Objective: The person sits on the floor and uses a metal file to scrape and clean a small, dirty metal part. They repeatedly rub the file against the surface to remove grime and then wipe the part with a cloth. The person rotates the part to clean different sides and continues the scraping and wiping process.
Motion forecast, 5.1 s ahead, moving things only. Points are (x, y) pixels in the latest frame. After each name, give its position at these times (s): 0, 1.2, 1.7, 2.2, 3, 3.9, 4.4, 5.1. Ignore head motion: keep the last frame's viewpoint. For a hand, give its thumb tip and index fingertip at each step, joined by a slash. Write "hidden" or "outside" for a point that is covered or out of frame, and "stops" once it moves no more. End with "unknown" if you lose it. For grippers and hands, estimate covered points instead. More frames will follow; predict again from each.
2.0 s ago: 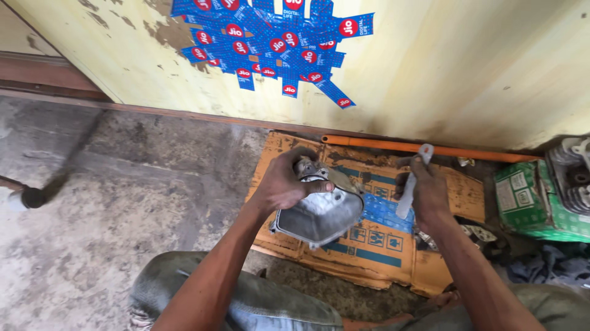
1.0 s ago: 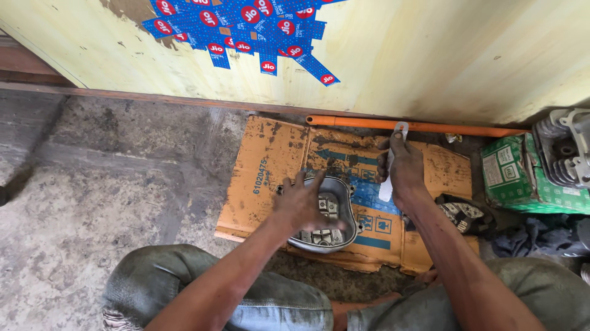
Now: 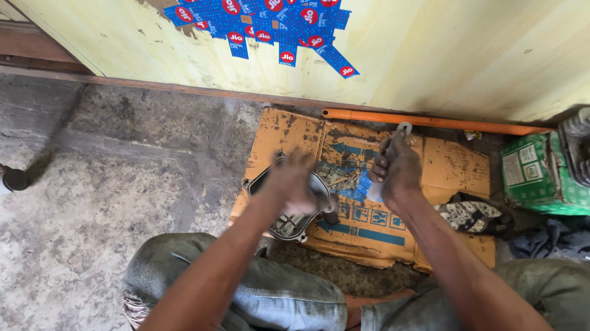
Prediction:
flat metal file blade: (389, 163) (366, 148) (367, 144) (351, 158) (351, 172) (354, 168) (374, 155) (370, 161)
right hand: (400, 131)/(385, 149) (384, 119)/(367, 144) (376, 116)/(363, 133) (360, 124)/(349, 149) (352, 141)/(344, 160) (365, 142)/(351, 159) (389, 131)/(371, 153) (388, 134)/(373, 153)

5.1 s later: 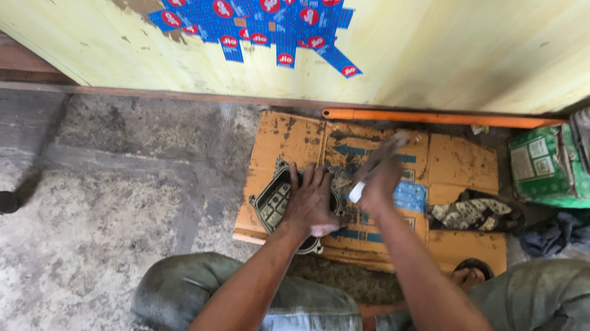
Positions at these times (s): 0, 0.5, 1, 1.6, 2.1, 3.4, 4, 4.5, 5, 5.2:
flat metal file blade: (378, 167) (368, 169) (357, 163) (350, 168) (362, 180) (406, 232) stops
black and white patterned rag: (474, 212) (474, 212) (474, 212) (474, 212) (474, 212) (345, 183) (342, 185) (350, 187) (358, 185) (349, 189)
left hand: (349, 226)/(327, 171) (348, 230)/(325, 174) (348, 230)/(324, 176) (346, 229)/(326, 174) (345, 232)/(326, 174) (342, 228)/(315, 168) stops
right hand: (397, 139)/(381, 160) (387, 143)/(372, 162) (368, 134)/(355, 154) (362, 138)/(353, 159) (376, 146)/(362, 167) (341, 202)/(340, 193) (340, 197)/(342, 187) (343, 195)/(354, 177) (365, 174)/(359, 175) (340, 194)/(351, 177)

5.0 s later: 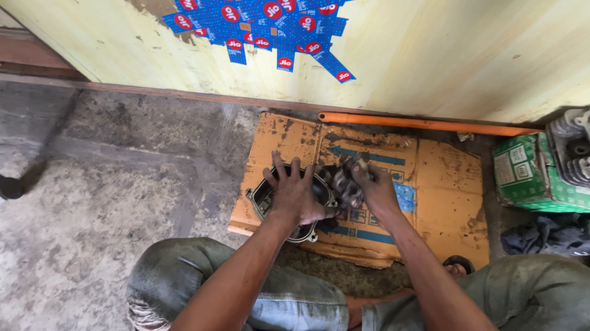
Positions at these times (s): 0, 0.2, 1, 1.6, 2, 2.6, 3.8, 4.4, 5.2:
grey metal engine cover: (290, 201) (290, 203) (291, 204) (322, 221) (319, 229) (318, 227) (350, 226) stops
flat metal file blade: (384, 211) (384, 211) (384, 211) (384, 211) hidden hidden (402, 149) (393, 136) (378, 136)
black and white patterned rag: (348, 181) (340, 186) (347, 187) (371, 164) (337, 175) (344, 178) (443, 183) stops
left hand: (336, 219)/(307, 165) (331, 222)/(306, 166) (330, 219)/(306, 165) (330, 200)/(341, 177) (332, 211)/(338, 207) (335, 213)/(335, 196) (361, 211)/(346, 178) (363, 208)/(357, 171) (365, 205)/(358, 182)
right hand: (355, 172)/(350, 174) (332, 192)/(343, 176) (346, 186)/(355, 170) (371, 184)/(367, 153) (331, 187)/(333, 175) (345, 185)/(333, 168) (387, 166)/(384, 161) (372, 159)/(369, 151) (356, 170)/(358, 165)

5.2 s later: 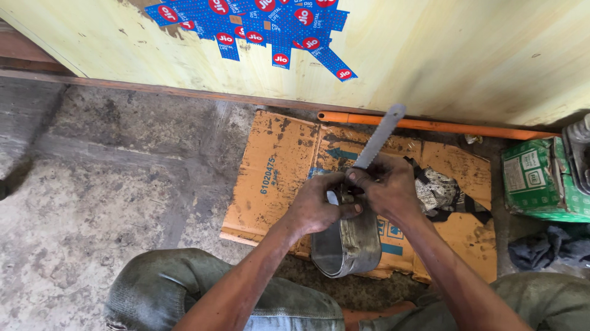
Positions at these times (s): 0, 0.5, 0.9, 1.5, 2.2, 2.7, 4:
flat metal file blade: (375, 143) (390, 151) (365, 159) (398, 141) (400, 135) (401, 130) (372, 156)
right hand: (352, 175)/(354, 170) (355, 176)/(356, 173) (347, 185)/(348, 183) (367, 167)/(363, 165) (367, 161)/(368, 159) (366, 165)/(361, 162) (360, 181)/(357, 175)

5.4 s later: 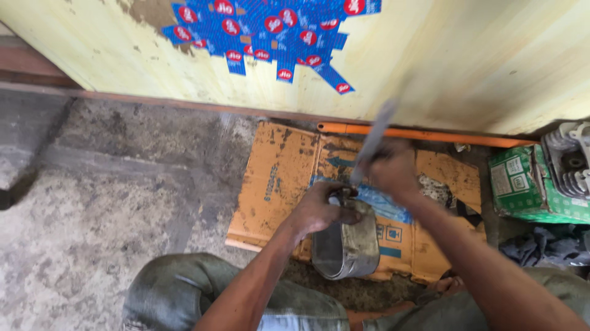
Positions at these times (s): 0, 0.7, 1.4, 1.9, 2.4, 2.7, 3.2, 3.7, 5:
flat metal file blade: (373, 141) (364, 155) (355, 155) (358, 159) (364, 157) (387, 147) (389, 152) (398, 149) (359, 163)
right hand: (359, 165)/(355, 161) (359, 174)/(354, 171) (352, 177)/(348, 169) (357, 178)/(353, 172) (359, 177)/(357, 172) (365, 174)/(362, 170) (363, 181)/(359, 178) (371, 181)/(365, 178) (355, 189)/(352, 183)

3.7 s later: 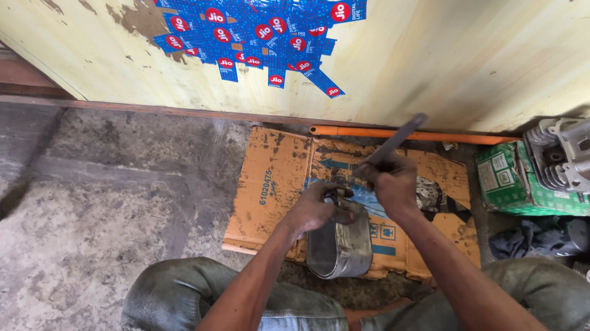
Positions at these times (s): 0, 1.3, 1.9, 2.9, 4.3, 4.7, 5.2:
grey metal engine cover: (338, 238) (339, 239) (338, 240) (313, 233) (310, 236) (306, 240) (298, 239)
flat metal file blade: (388, 147) (351, 162) (388, 139) (365, 164) (364, 165) (375, 170) (329, 158)
left hand: (351, 220)/(352, 198) (351, 221)/(352, 197) (347, 222)/(350, 203) (324, 212)/(329, 189) (322, 210)/(333, 195) (312, 211)/(332, 186) (315, 183)/(321, 177)
right hand: (363, 179)/(357, 176) (348, 187)/(344, 181) (366, 177)/(363, 169) (339, 185)/(340, 181) (344, 188)/(343, 187) (357, 178)/(354, 168) (340, 126)/(323, 151)

